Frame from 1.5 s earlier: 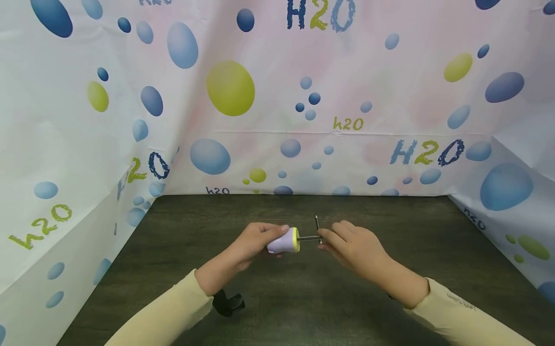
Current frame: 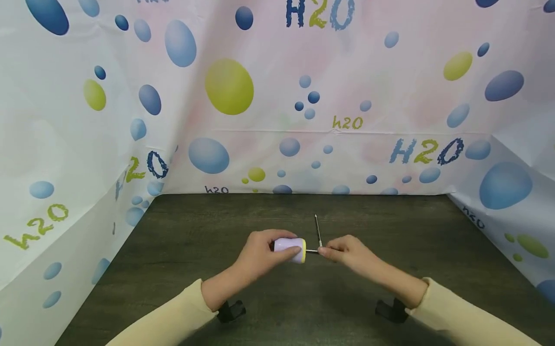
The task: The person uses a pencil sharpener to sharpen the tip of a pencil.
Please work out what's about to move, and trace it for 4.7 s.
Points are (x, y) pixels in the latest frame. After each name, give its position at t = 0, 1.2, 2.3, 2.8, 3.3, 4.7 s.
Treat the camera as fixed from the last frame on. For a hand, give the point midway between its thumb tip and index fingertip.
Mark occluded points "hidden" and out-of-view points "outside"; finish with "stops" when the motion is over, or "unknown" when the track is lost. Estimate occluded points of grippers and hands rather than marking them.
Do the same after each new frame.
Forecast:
black pencil: (325, 253) (327, 256) (324, 251) (320, 241) (324, 250) (328, 255)
left hand: (299, 248) (299, 250) (295, 245) (290, 236) (296, 245) (300, 248)
right hand: (325, 261) (330, 259) (324, 257) (321, 244) (324, 252) (329, 256)

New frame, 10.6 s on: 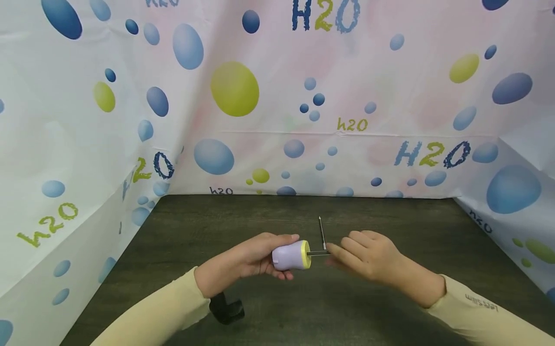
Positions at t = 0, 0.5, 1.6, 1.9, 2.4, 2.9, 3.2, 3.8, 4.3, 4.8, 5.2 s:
black pencil: (328, 253) (333, 257) (329, 249) (327, 246) (331, 259) (333, 260) (324, 244) (335, 266) (331, 264) (335, 263) (327, 253)
left hand: (300, 250) (306, 255) (306, 249) (300, 241) (303, 252) (306, 255) (297, 241) (308, 260) (301, 254) (309, 258) (299, 248)

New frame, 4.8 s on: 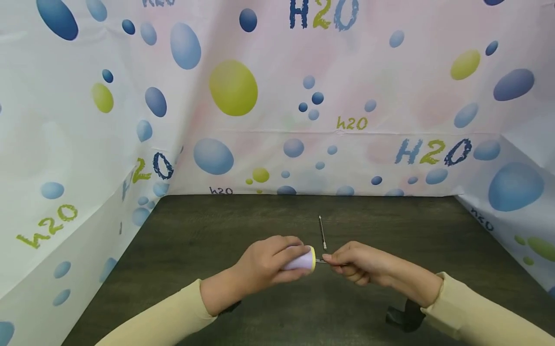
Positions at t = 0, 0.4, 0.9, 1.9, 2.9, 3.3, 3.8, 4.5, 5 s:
lilac pencil sharpener with yellow lid: (299, 259) (289, 255) (301, 261) (299, 260) (298, 254) (292, 250) (296, 259) (297, 258) (292, 257)
black pencil: (334, 262) (326, 253) (335, 264) (334, 263) (332, 257) (326, 249) (331, 259) stops
left hand: (308, 258) (298, 248) (309, 260) (307, 257) (308, 258) (301, 245) (305, 251) (306, 261) (295, 255)
right hand: (332, 264) (327, 255) (333, 269) (333, 266) (329, 266) (321, 256) (329, 263) (332, 269) (341, 266)

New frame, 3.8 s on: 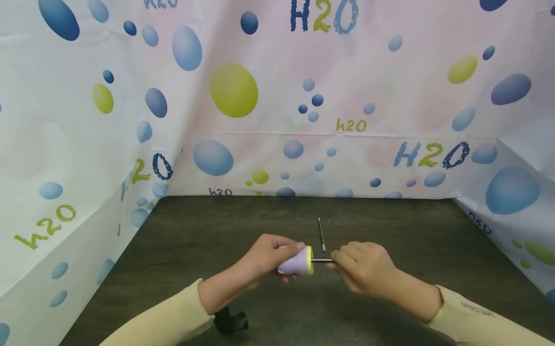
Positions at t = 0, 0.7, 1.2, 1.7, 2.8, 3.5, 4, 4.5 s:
lilac pencil sharpener with yellow lid: (296, 260) (296, 258) (292, 258) (256, 239) (249, 244) (260, 253) stops
black pencil: (331, 260) (332, 265) (333, 264) (359, 248) (348, 230) (328, 224) (317, 224) (307, 220)
left hand: (305, 252) (306, 262) (295, 255) (263, 240) (256, 243) (267, 252) stops
right hand: (329, 264) (331, 270) (341, 267) (371, 256) (351, 240) (323, 234) (310, 230) (301, 230)

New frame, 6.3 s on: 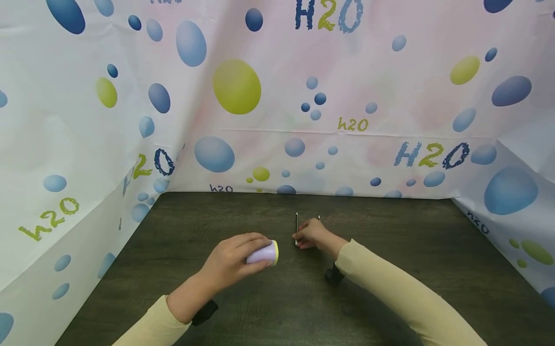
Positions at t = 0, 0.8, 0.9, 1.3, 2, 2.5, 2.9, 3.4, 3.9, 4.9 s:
lilac pencil sharpener with yellow lid: (263, 253) (261, 249) (261, 249) (259, 247) (254, 245) (254, 240) (250, 226) (256, 214) (261, 203) (259, 207)
left hand: (271, 254) (269, 253) (269, 251) (266, 246) (260, 244) (259, 240) (256, 224) (257, 210) (260, 201) (258, 205)
right hand: (295, 235) (294, 237) (295, 236) (294, 235) (295, 248) (294, 255) stops

